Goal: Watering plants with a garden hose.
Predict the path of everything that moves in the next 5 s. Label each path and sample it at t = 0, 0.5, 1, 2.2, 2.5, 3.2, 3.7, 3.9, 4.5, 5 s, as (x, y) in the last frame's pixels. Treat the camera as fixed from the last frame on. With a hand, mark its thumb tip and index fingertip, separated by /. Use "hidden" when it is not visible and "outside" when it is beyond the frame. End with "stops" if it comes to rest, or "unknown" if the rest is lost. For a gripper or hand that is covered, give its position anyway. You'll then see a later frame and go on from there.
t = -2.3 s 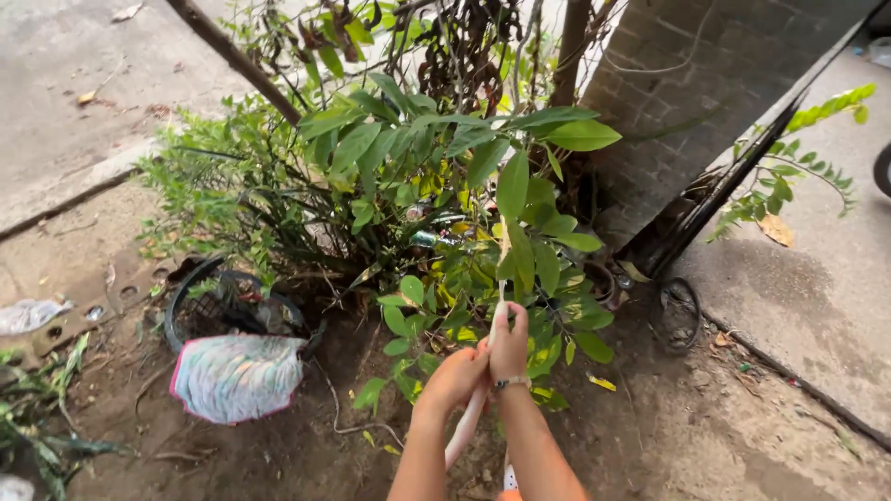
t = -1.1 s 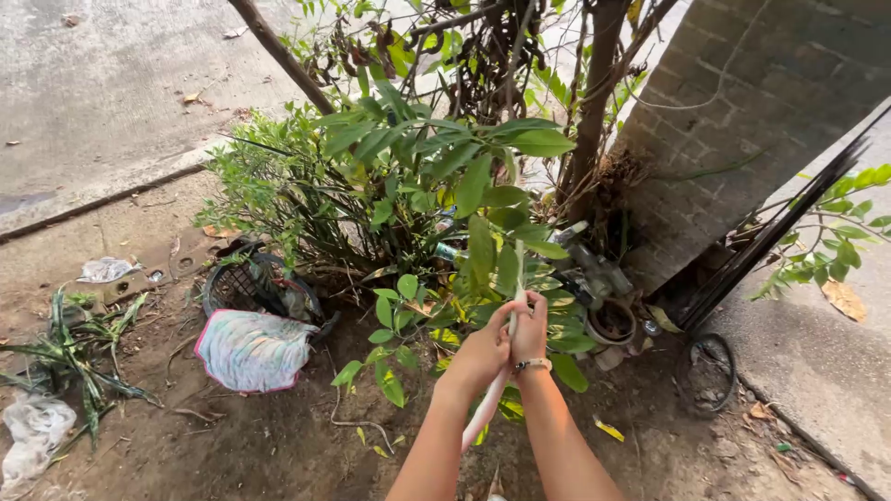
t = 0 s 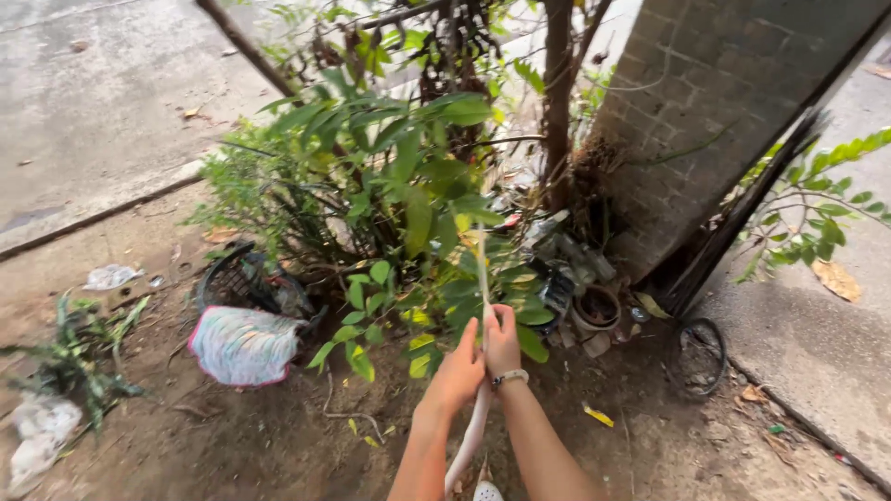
pale pink garden hose: (483, 399) (421, 469) (424, 484) (416, 429) (393, 377) (392, 356) (382, 324) (385, 324) (388, 337) (379, 343)
left hand: (480, 352)/(471, 319) (408, 424)/(406, 375) (413, 438)/(398, 387) (405, 356)/(401, 329) (374, 308)/(381, 301) (373, 339)/(392, 338) (384, 337)/(399, 343) (386, 339)/(403, 343) (386, 353)/(403, 358) (375, 359)/(394, 363)
right hand: (489, 315)/(488, 312) (420, 364)/(424, 358) (411, 382)/(415, 373) (407, 309)/(408, 305) (390, 259)/(392, 257) (376, 275)/(375, 273) (375, 284)/(378, 271) (378, 285)/(384, 267) (381, 302)/(388, 281) (375, 315)/(375, 292)

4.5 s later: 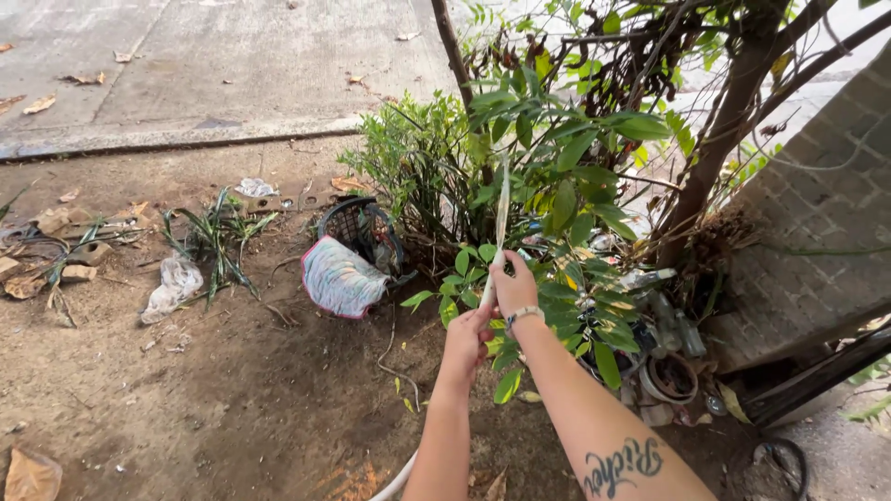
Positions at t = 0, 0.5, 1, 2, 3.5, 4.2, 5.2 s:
pale pink garden hose: (489, 295) (479, 296) (449, 305) (465, 328) (567, 324) (620, 322) (628, 351)
left hand: (484, 306)/(496, 317) (474, 307)/(487, 316) (446, 313)/(459, 324) (462, 336)/(476, 352) (560, 331)/(566, 348) (618, 324)/(627, 343) (621, 353)/(622, 377)
right hand: (493, 263)/(503, 250) (483, 272)/(488, 255) (448, 276)/(453, 257) (464, 307)/(461, 301) (580, 298)/(596, 291) (640, 290)/(667, 278) (643, 323)/(666, 322)

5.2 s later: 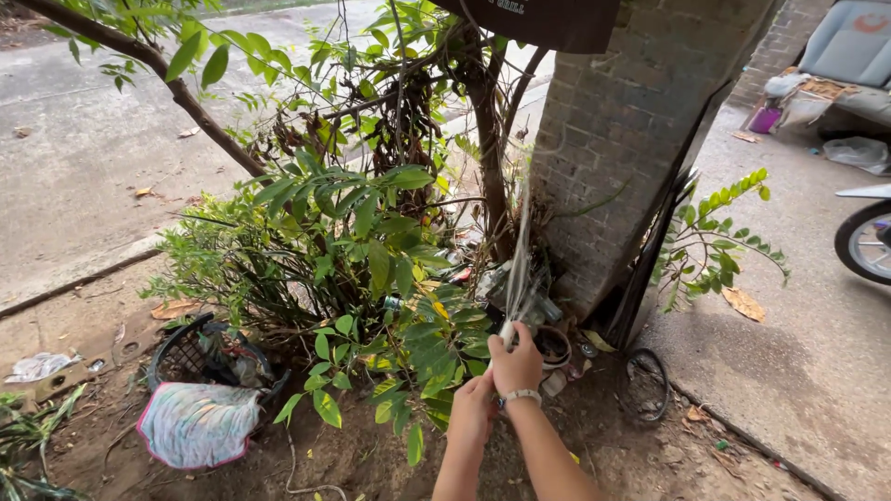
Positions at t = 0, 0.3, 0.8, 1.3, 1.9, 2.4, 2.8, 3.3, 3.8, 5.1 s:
pale pink garden hose: (493, 365) (498, 373) (478, 397) (443, 393) (466, 367) (470, 368) (462, 373) (460, 381) (442, 394) (447, 364)
left hand: (488, 369)/(499, 390) (493, 379)/(504, 398) (472, 401)/(480, 419) (444, 377)/(460, 385) (457, 375)/(474, 386) (461, 374)/(475, 384) (455, 377)/(471, 384) (455, 379)/(471, 383) (435, 390)/(449, 390) (446, 376)/(462, 380)
right hand: (492, 335)/(510, 323) (500, 348)/(516, 337) (478, 373)/(494, 363) (450, 340)/(464, 324) (471, 336)/(486, 317) (472, 337)/(487, 320) (467, 339)/(483, 323) (465, 344)/(481, 328) (442, 358)/(453, 344) (441, 339)/(451, 316)

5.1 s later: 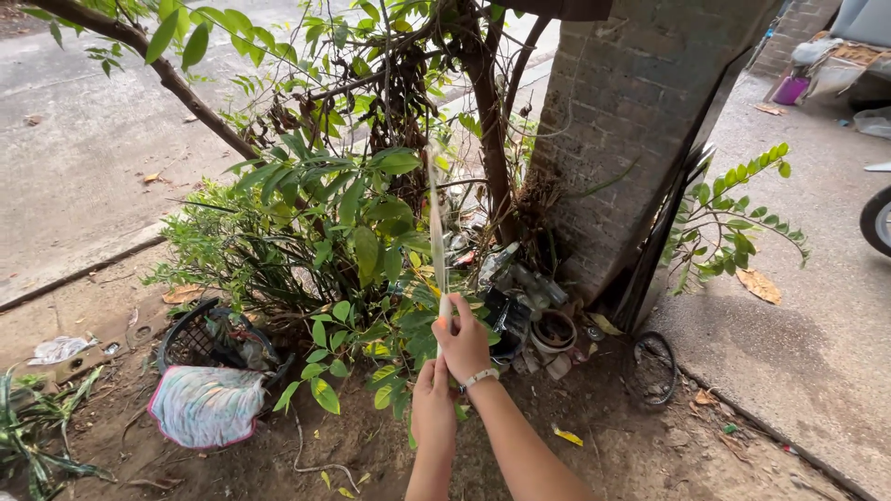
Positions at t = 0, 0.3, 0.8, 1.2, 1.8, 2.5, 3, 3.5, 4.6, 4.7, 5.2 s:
pale pink garden hose: (441, 348) (444, 349) (439, 373) (402, 424) (397, 435) (355, 429) (348, 424) outside outside outside outside
left hand: (440, 360)/(457, 364) (442, 362)/(459, 365) (436, 377)/(453, 383) (396, 420)/(413, 424) (391, 433)/(406, 438) (350, 430)/(371, 435) (343, 428)/(359, 429) outside/(299, 476) unknown
right hand: (435, 323)/(447, 300) (437, 325)/(447, 302) (433, 343)/(445, 323) (399, 387)/(410, 369) (399, 399)/(411, 387) (349, 393)/(356, 379) (339, 388)/(346, 366) (196, 484)/(193, 455) (276, 497)/(295, 476) outside outside

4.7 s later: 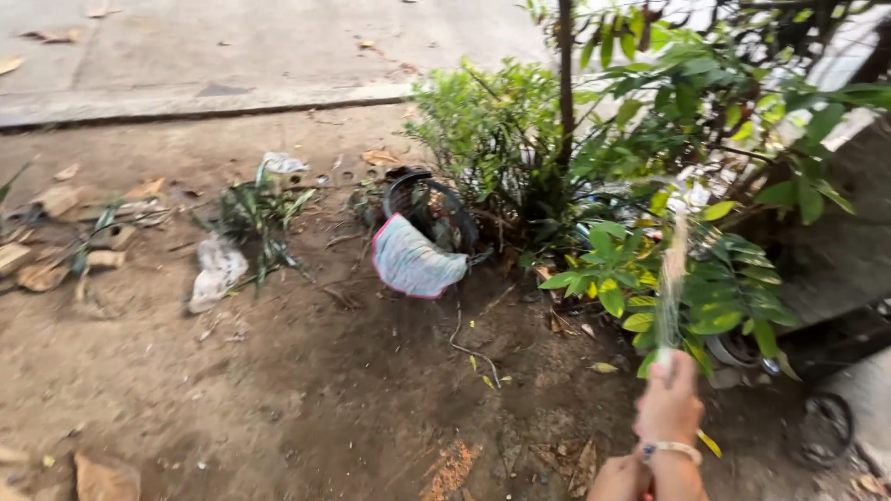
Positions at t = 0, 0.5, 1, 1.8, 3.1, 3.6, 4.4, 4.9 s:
pale pink garden hose: (651, 448) (505, 368) (577, 416) outside outside outside outside outside
right hand: (656, 364)/(666, 354) (498, 373)/(515, 356) (573, 416)/(593, 404) (676, 430)/(685, 414) outside outside (625, 443)/(640, 408) (607, 440)/(621, 409)

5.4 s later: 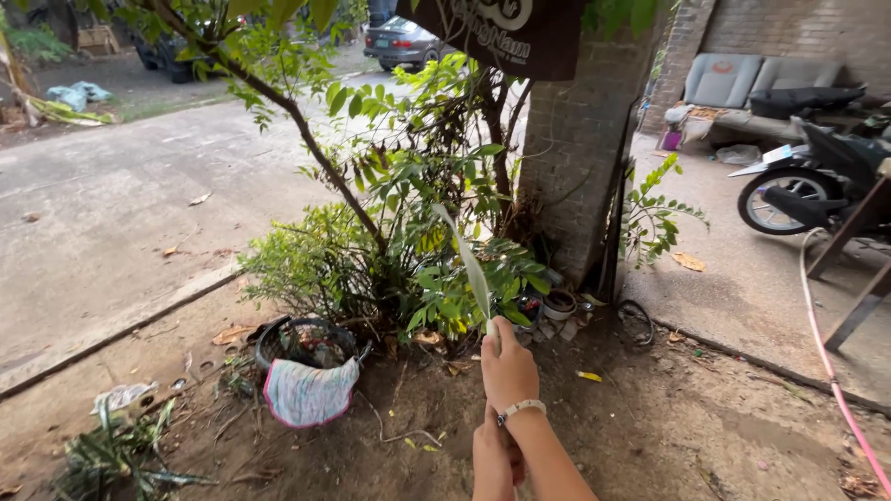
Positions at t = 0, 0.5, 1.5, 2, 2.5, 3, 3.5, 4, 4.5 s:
pale pink garden hose: (498, 423) (485, 379) (489, 407) (490, 423) (449, 442) (460, 452) (455, 450) (454, 436) (478, 395)
left hand: (484, 402)/(507, 437) (478, 389)/(498, 427) (476, 392)/(497, 435) (480, 403)/(497, 448) (427, 419)/(456, 455) (437, 429)/(468, 462) (428, 428)/(463, 455) (428, 409)/(453, 453) (467, 387)/(481, 431)
right hand: (489, 337)/(493, 319) (480, 323)/(482, 312) (483, 327)/(487, 318) (483, 338)/(488, 333) (412, 355)/(415, 352) (427, 377)/(428, 378) (407, 366)/(408, 361) (426, 333)/(425, 330) (479, 314)/(482, 301)

